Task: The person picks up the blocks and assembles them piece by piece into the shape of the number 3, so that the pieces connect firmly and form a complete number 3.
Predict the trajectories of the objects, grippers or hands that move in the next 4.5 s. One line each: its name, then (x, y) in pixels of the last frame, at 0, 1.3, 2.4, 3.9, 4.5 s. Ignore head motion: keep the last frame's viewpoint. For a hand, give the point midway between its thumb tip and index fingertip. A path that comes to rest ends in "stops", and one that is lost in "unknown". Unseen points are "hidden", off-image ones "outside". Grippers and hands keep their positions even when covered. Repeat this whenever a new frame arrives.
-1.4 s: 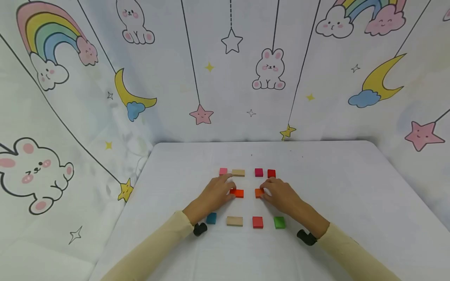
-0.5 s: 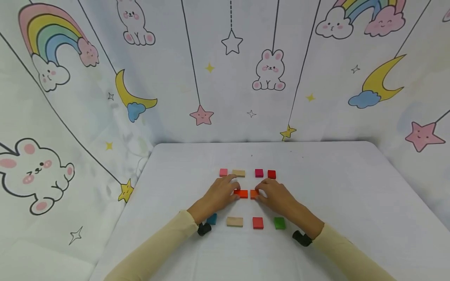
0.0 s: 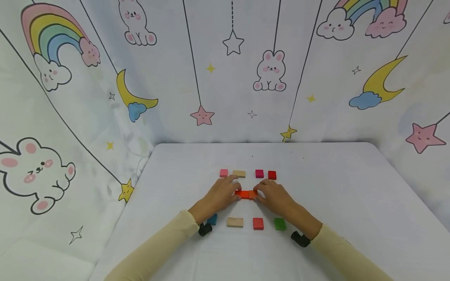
dark red square block: (272, 175) (272, 175) (265, 184) (256, 186) (256, 187)
right hand: (256, 197) (276, 174) (270, 186) (261, 189) (262, 175)

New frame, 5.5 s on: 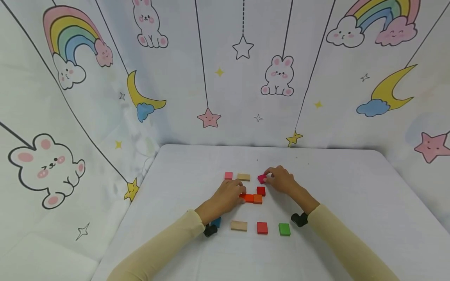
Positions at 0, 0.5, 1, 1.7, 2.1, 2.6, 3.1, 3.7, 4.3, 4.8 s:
right hand: (266, 179) (265, 180) (264, 182) (264, 183) (263, 179) (249, 176) (245, 178) (247, 179) (250, 180) (251, 180)

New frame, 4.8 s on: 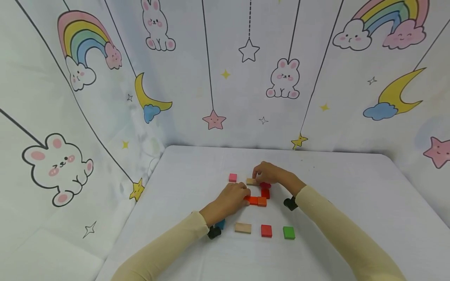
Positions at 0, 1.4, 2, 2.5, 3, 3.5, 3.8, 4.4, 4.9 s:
pink square block: (233, 178) (233, 178) (234, 178) (237, 178) (240, 181) stops
right hand: (255, 182) (236, 180) (237, 180) (241, 181) (244, 183) (245, 183) (246, 183) (246, 183) (252, 183)

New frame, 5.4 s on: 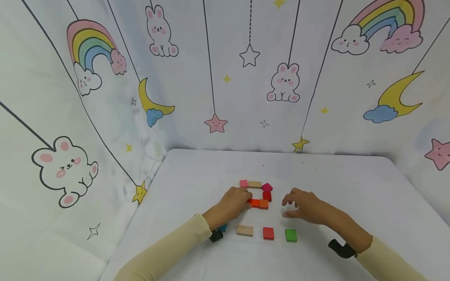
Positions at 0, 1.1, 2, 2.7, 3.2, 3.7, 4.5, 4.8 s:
green square block: (291, 235) (285, 228) (271, 214) stops
right hand: (285, 214) (291, 232) (277, 220) (275, 218) (275, 216) (273, 229) (277, 233) (277, 232)

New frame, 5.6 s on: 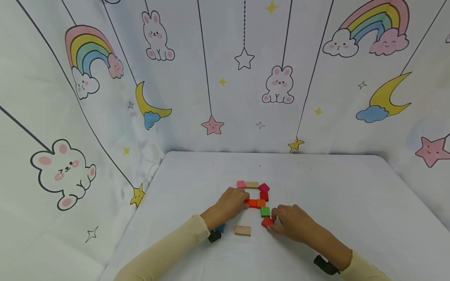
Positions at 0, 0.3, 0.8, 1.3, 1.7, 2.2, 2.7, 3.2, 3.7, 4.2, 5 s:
plain wooden rectangular block: (243, 230) (243, 230) (243, 230) (242, 231) (244, 230) (247, 228) (250, 226) (252, 227) (253, 226) (253, 226) (250, 226)
right hand: (274, 230) (271, 225) (247, 233) (249, 237) (250, 236) (255, 234) (258, 233) (260, 233) (261, 233) (261, 232) (251, 226)

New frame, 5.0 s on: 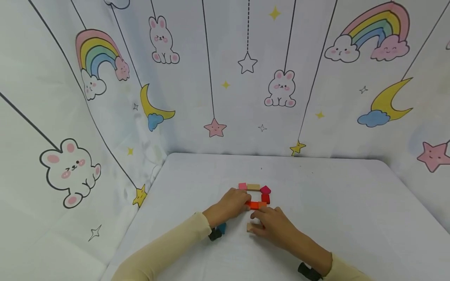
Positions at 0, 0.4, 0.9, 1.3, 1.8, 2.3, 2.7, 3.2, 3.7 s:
blue square block: (222, 229) (222, 229) (221, 228) (222, 227) (225, 226) (232, 224) (237, 223) (240, 222) (241, 223)
right hand: (252, 228) (232, 231) (224, 234) (225, 233) (229, 232) (236, 229) (241, 228) stops

